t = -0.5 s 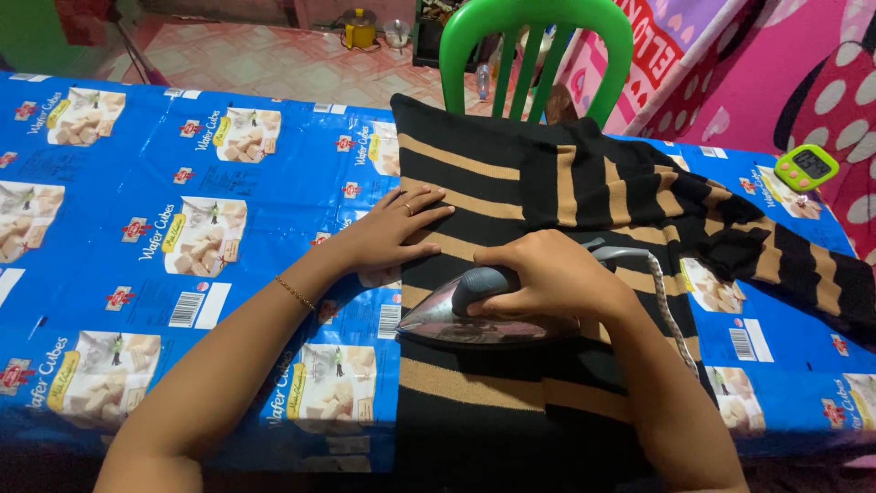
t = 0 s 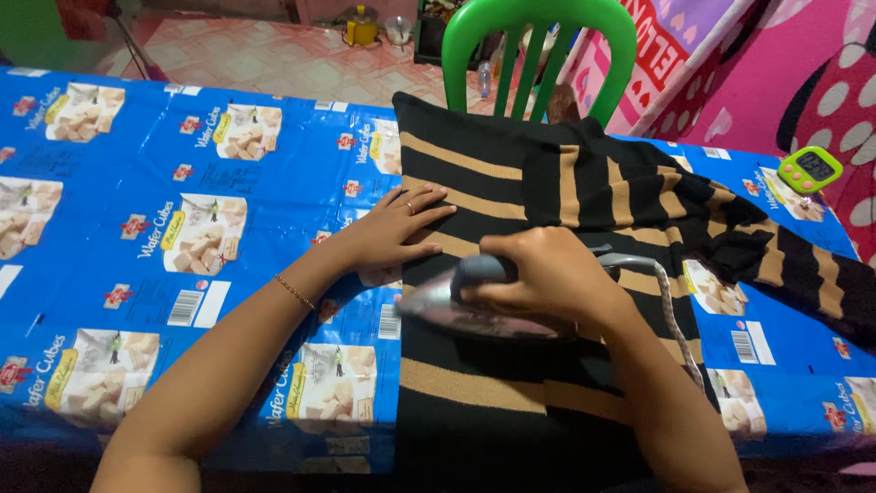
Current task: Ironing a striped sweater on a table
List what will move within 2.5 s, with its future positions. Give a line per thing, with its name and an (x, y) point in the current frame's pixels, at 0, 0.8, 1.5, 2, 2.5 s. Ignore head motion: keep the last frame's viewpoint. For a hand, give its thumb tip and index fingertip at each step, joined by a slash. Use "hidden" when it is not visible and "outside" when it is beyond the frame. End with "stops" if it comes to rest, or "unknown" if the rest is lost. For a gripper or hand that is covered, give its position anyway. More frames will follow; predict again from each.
right hand: (481, 301)/(476, 264) (474, 282)/(486, 257) stops

